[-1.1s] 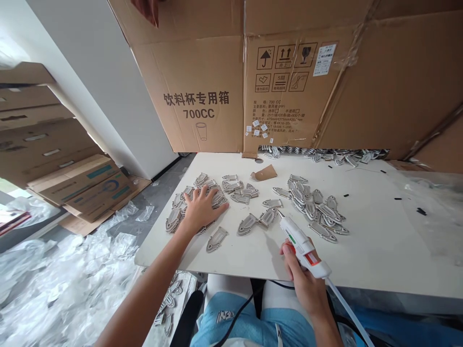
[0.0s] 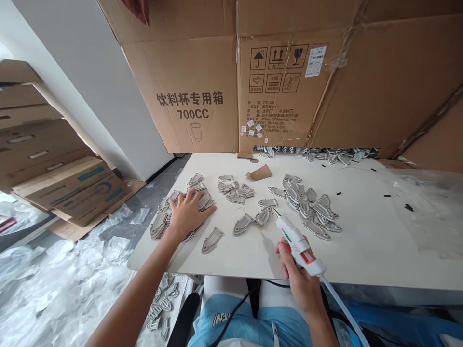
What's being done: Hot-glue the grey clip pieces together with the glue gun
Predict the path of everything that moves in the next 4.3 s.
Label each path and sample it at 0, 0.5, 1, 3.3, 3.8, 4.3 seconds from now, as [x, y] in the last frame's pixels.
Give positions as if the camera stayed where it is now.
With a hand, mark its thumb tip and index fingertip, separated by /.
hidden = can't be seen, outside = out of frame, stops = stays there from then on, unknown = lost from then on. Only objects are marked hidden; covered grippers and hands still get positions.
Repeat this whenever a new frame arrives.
large pile of grey clip pieces: [181, 210] [176, 214] [168, 215] hidden hidden hidden
left hand: [214, 205]/[204, 193] [210, 207]/[202, 194] [194, 213]/[190, 199] [161, 215]/[157, 210] [249, 202]/[249, 182] [245, 185]/[247, 180]

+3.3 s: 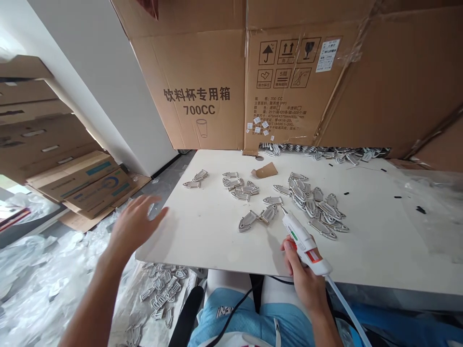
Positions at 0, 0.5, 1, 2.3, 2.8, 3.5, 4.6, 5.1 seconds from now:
white hot glue gun: hidden [306, 244] [305, 245] [302, 245] [301, 246] [301, 245] [302, 245] [326, 245]
small pile of grey clip pieces: [240, 186] [240, 186] [238, 181] [231, 175] [217, 173] [202, 182] hidden hidden
grey clip piece: [200, 175] [200, 175] [200, 175] [200, 175] [199, 175] [186, 187] hidden hidden
left hand: [167, 209]/[163, 204] [254, 199]/[254, 179] [249, 182]/[251, 177] [250, 179]/[242, 174] [234, 171]/[227, 165] [224, 174]/[212, 171] [165, 190]/[162, 185] [183, 192]/[177, 192]

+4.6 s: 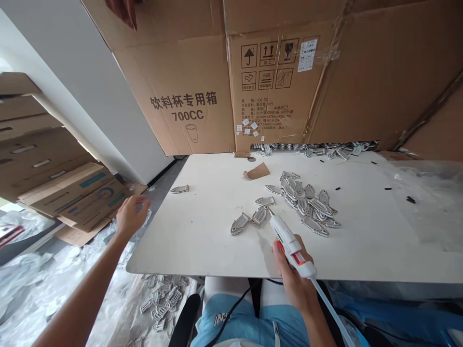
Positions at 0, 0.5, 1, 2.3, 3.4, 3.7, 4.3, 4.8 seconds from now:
white hot glue gun: [292, 247] [315, 245] [312, 245] stops
grey clip piece: [240, 224] [240, 224] [237, 224] [194, 190] stops
grey clip piece: [260, 215] [260, 215] [260, 215] [261, 214] [220, 202] [206, 208] stops
left hand: [156, 200]/[154, 195] [174, 200]/[169, 201] [241, 228]/[237, 219] [267, 225]/[261, 206] [222, 207]/[219, 198] [210, 210]/[204, 203] [209, 210]/[208, 206] [210, 210]/[210, 205]
right hand: [276, 245]/[279, 252] [293, 236]/[291, 239] [292, 237]/[290, 239] [292, 236]/[290, 240] [292, 238]/[291, 240] [291, 239]/[289, 244] stops

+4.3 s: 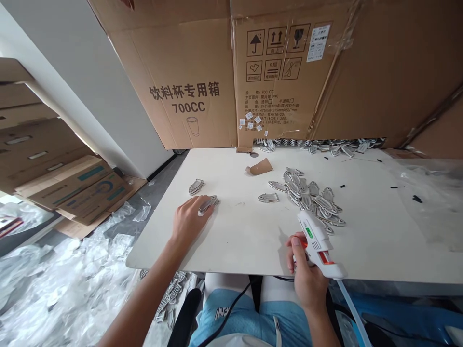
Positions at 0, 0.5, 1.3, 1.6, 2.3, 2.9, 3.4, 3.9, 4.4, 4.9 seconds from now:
white hot glue gun: [316, 245] [317, 245] [316, 244] [315, 244] [320, 233] [321, 226] [315, 225] [322, 225] [327, 224] [374, 257]
heap of grey clip pieces: [311, 198] [311, 198] [311, 198] [311, 198] [311, 198] [311, 198] [311, 198] [311, 198] [311, 198] [307, 187]
grey clip piece: [208, 204] [208, 205] [207, 205] [174, 206] hidden hidden hidden hidden hidden hidden
grey clip piece: [268, 198] [268, 198] [268, 198] [268, 198] [268, 198] [269, 194] [206, 186] hidden hidden hidden
left hand: [211, 206]/[210, 201] [212, 205]/[211, 200] [211, 208]/[207, 197] [181, 208]/[174, 199] [257, 202]/[260, 197] [269, 199]/[273, 199] [210, 190]/[208, 184] [169, 202]/[157, 198] [283, 200]/[309, 187] [331, 235]/[351, 211]
right hand: [295, 237]/[294, 240] [296, 238]/[294, 241] [296, 237]/[294, 240] [296, 236]/[294, 240] [302, 227]/[298, 231] [305, 222]/[301, 230] [301, 221]/[298, 230] [305, 218]/[299, 232] [310, 214]/[300, 226] [356, 235]/[334, 240]

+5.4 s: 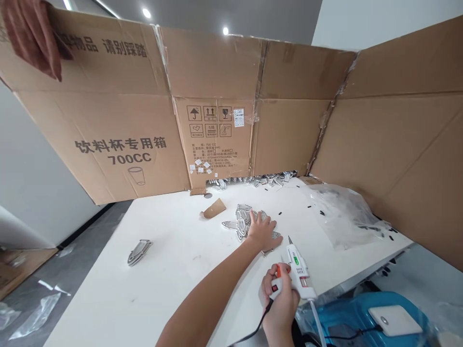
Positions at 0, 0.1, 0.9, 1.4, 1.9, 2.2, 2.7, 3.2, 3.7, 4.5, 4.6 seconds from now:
white hot glue gun: [298, 274] [295, 273] [283, 266] [270, 254] [249, 274] [225, 277] [200, 306] [196, 309] [198, 303] [201, 299] [200, 299]
heap of grey clip pieces: [249, 225] [246, 225] [223, 228] [225, 231] stops
grey clip piece: hidden hidden [239, 203] [240, 199] [163, 293] [157, 305] stops
left hand: [284, 240]/[277, 225] [280, 237]/[272, 224] [240, 208]/[240, 202] [238, 201]/[237, 202] [169, 311]/[171, 302] [157, 332]/[165, 324] [161, 321]/[170, 306] [161, 318]/[170, 303] [161, 322]/[170, 308] [161, 324]/[168, 308] [160, 321]/[166, 305]
right hand: [282, 263]/[276, 275] [280, 262]/[274, 274] [270, 259]/[264, 272] [263, 250]/[255, 262] [238, 283]/[234, 284] [209, 294]/[206, 302] [188, 328]/[193, 333] [183, 329]/[192, 342] [187, 322]/[192, 330] [186, 319]/[193, 316] [184, 320]/[193, 314]

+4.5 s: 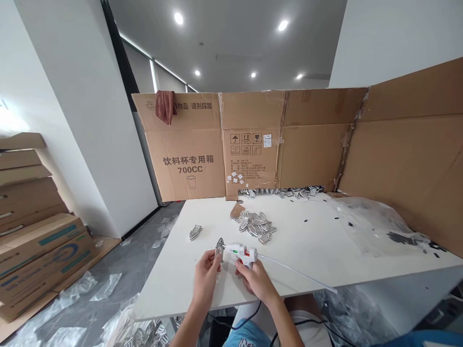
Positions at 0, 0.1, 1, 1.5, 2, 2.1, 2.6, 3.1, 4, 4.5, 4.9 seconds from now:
white hot glue gun: [243, 254] [243, 254] [252, 250] [251, 246] [249, 252] [249, 252] [245, 256] [245, 260] [246, 259] [244, 261] [242, 261]
grey clip piece: [220, 248] [219, 247] [209, 247] [212, 250] [217, 254] [217, 253] [220, 255] [221, 257] stops
left hand: [223, 253]/[223, 255] [223, 252]/[221, 254] [217, 249]/[213, 252] [223, 247]/[216, 247] [222, 249]/[216, 250] [221, 250]/[216, 250] [222, 253]/[216, 248] [222, 255]/[215, 247] [223, 254]/[216, 247] [223, 256]/[213, 256] [221, 255]/[211, 256]
right hand: [235, 261]/[237, 266] [234, 260]/[237, 265] [243, 258]/[242, 263] [245, 254]/[246, 261] [243, 260]/[244, 267] [243, 261]/[244, 269] [240, 266]/[240, 273] [239, 269]/[239, 274] [240, 268]/[240, 276] [237, 270]/[238, 273] [236, 272]/[236, 274]

